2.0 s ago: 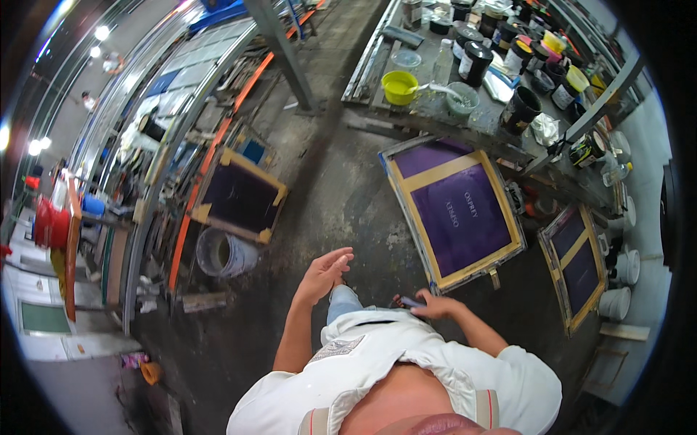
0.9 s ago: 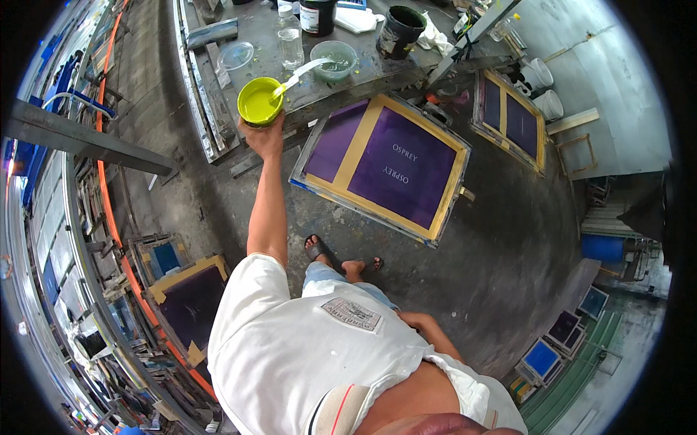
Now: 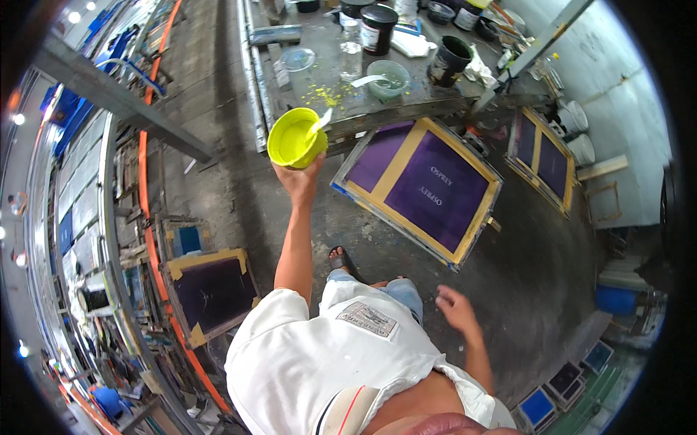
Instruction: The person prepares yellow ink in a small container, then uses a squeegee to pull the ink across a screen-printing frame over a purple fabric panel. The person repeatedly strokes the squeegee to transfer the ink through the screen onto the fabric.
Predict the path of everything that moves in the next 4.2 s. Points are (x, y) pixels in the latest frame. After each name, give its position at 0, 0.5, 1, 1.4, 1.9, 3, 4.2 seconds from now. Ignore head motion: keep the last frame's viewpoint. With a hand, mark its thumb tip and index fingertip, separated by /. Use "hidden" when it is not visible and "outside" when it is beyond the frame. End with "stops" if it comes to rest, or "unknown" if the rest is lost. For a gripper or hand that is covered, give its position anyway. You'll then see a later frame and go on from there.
yellow ink cup: (297, 139) (351, 293) (368, 387) (356, 406) (354, 408) (366, 417) (413, 387)
white plastic spatula: (318, 125) (403, 323) (388, 427) outside (364, 419) outside (438, 415)
left hand: (324, 153)/(289, 137) (374, 284)/(319, 258) (331, 380)/(347, 333) (319, 386)/(342, 355) (328, 385)/(346, 366) (337, 390)/(355, 372) (375, 363)/(398, 341)
right hand: (437, 300)/(440, 286) (403, 290)/(400, 263) (398, 379)/(388, 385) (375, 402)/(366, 408) (380, 386)/(375, 382) (389, 415)/(381, 424) (450, 383)/(448, 381)

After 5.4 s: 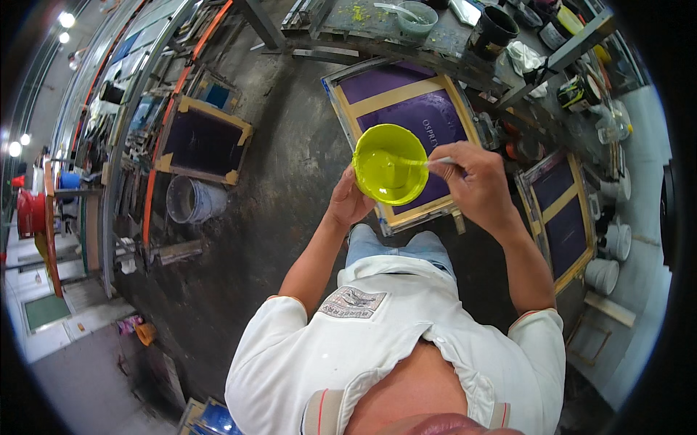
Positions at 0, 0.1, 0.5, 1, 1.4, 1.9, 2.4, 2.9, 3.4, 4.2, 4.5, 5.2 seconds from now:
yellow ink cup: (390, 164) (398, 166) (429, 181) (440, 175) (446, 177) (442, 184) (437, 178) (441, 182) (437, 173) (435, 175) (421, 171) (414, 167)
white plastic spatula: (419, 163) (434, 177) (471, 175) (500, 151) (541, 138) (479, 180) (490, 186) (487, 178) (500, 155) (514, 160) (472, 166) (467, 161)
left hand: (349, 169)/(374, 152) (359, 173)/(384, 154) (393, 195)/(411, 170) (408, 194)/(427, 166) (414, 191)/(436, 165) (406, 202)/(424, 172) (408, 197)/(421, 168) (410, 199)/(425, 171) (402, 191)/(420, 162) (402, 192)/(421, 163) (391, 183)/(405, 164) (404, 169)/(396, 150)
right hand: (436, 165)/(436, 158) (447, 171)/(444, 164) (483, 167)/(482, 162) (534, 138)/(525, 135) (583, 135)/(576, 123) (499, 174)/(496, 168) (499, 180)/(496, 176) (497, 172)/(495, 168) (529, 141)/(520, 138) (535, 156)/(533, 148) (486, 160)/(482, 153) (483, 155)/(478, 150)

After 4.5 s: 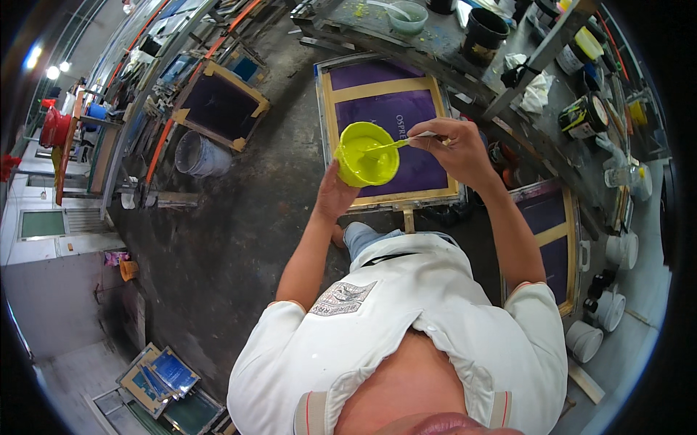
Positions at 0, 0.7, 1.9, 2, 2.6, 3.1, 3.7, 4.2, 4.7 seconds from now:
yellow ink cup: (367, 154) (373, 154) (373, 147) (373, 147) (370, 152) (361, 128) (349, 127) (324, 28) (337, 4)
white plastic spatula: (396, 145) (417, 149) (432, 148) (434, 146) (411, 137) (404, 144) (338, 119) (326, 32) (340, 4)
left hand: (331, 158)/(353, 145) (355, 151)/(359, 136) (352, 142)/(356, 127) (351, 142)/(355, 127) (334, 151)/(356, 140) (333, 139)/(348, 125) (326, 140)/(348, 130) (310, 36)/(332, 35) (335, 20)/(355, 30)
right hand: (414, 142)/(411, 133) (430, 146)/(427, 141) (436, 141)/(436, 137) (438, 140)/(438, 136) (416, 124)/(416, 121) (412, 137)/(413, 134) (357, 159)/(349, 146) (362, 154)/(369, 142) (355, 257)/(369, 254)

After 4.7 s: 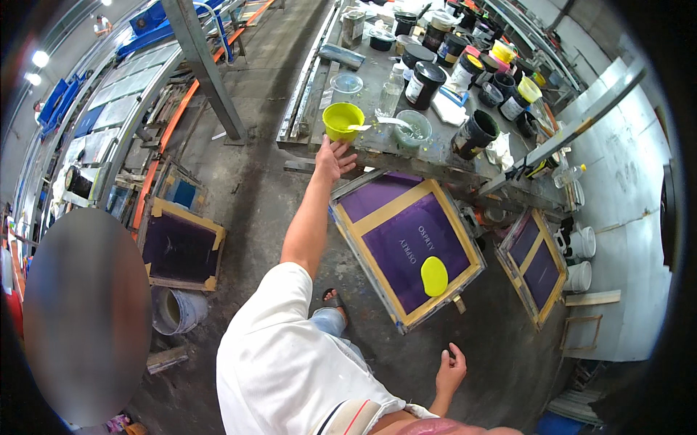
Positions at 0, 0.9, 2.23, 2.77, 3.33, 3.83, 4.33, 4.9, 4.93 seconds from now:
purple OSPREY screen-printing frame: (408, 247) (408, 247) (408, 247) (408, 247) (408, 247) (408, 247) (404, 235) (390, 265) (392, 268)
ink-stained metal squeegee: hidden (91, 184) (156, 135) (300, 281) (349, 372) (377, 359) outside outside outside
left hand: (322, 137)/(337, 142) (141, 182)/(141, 181) (146, 139)/(152, 136) (296, 252)/(305, 260) (313, 349)/(333, 345) (376, 366)/(362, 350) outside outside outside
right hand: (443, 352)/(450, 344) (306, 253)/(311, 246) (287, 265)/(293, 261) (338, 281)/(326, 285) (382, 363)/(368, 365) (470, 214)/(472, 205) (455, 207)/(453, 205) (455, 221)/(448, 221) (453, 221)/(447, 223)

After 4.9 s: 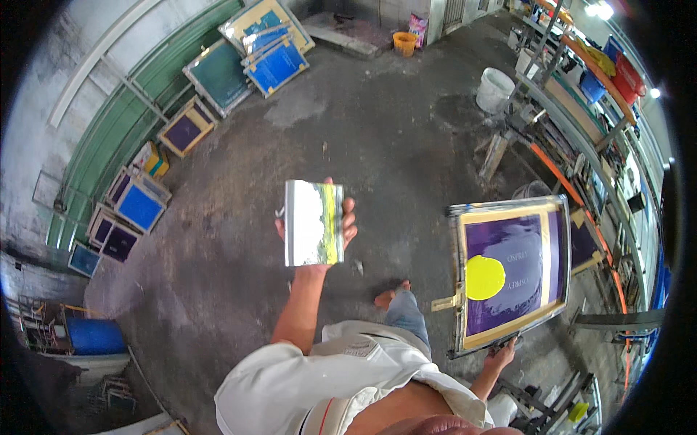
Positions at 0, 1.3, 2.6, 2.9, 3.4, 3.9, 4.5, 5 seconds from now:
purple OSPREY screen-printing frame: (510, 272) (493, 222) (562, 103) (570, 89) (582, 81) (600, 82) (627, 99) (649, 125)
ink-stained metal squeegee: (314, 223) (370, 208) (467, 117) (495, 94) (528, 68) (563, 46) (611, 80) (636, 124)
left hand: (270, 220)/(328, 185) (353, 210)/(383, 196) (470, 121)/(462, 117) (488, 111)/(480, 109) (531, 68)/(525, 67) (562, 41)/(562, 45) (611, 77)/(610, 80) (636, 121)/(636, 124)
right hand: (515, 338)/(509, 337) (497, 289)/(495, 287) (583, 138)/(581, 141) (592, 116)/(590, 122) (600, 104)/(598, 110) (613, 103)/(612, 105) (634, 116)/(633, 117) (654, 152)/(653, 147)

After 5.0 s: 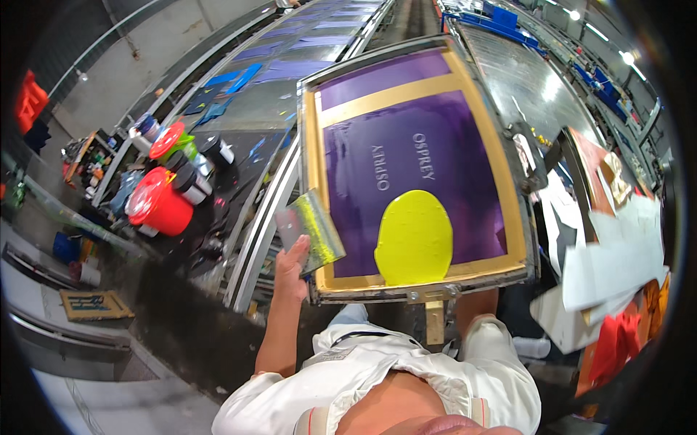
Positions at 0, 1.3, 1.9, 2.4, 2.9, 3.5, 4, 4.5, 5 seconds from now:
purple OSPREY screen-printing frame: (408, 174) (435, 63) (455, 56) (449, 42) (455, 33) (459, 29) (456, 25) (459, 30) (466, 31)
ink-stained metal squeegee: (310, 232) (394, 58) (416, 42) (416, 33) (422, 15) (430, 10) (428, 7) (434, 8) (448, 12)
left hand: (302, 239)/(307, 232) (393, 56)/(394, 59) (414, 40)/(415, 43) (413, 30)/(415, 35) (419, 12)/(422, 17) (427, 7)/(430, 12) (426, 5)/(428, 9) (433, 6)/(434, 11) (447, 9)/(448, 14)
right hand: (511, 164)/(481, 153) (476, 57)/(476, 62) (487, 55)/(486, 58) (475, 38)/(475, 41) (474, 31)/(474, 34) (475, 26)/(475, 28) (468, 21)/(467, 23) (469, 24)/(468, 26) (474, 25)/(473, 26)

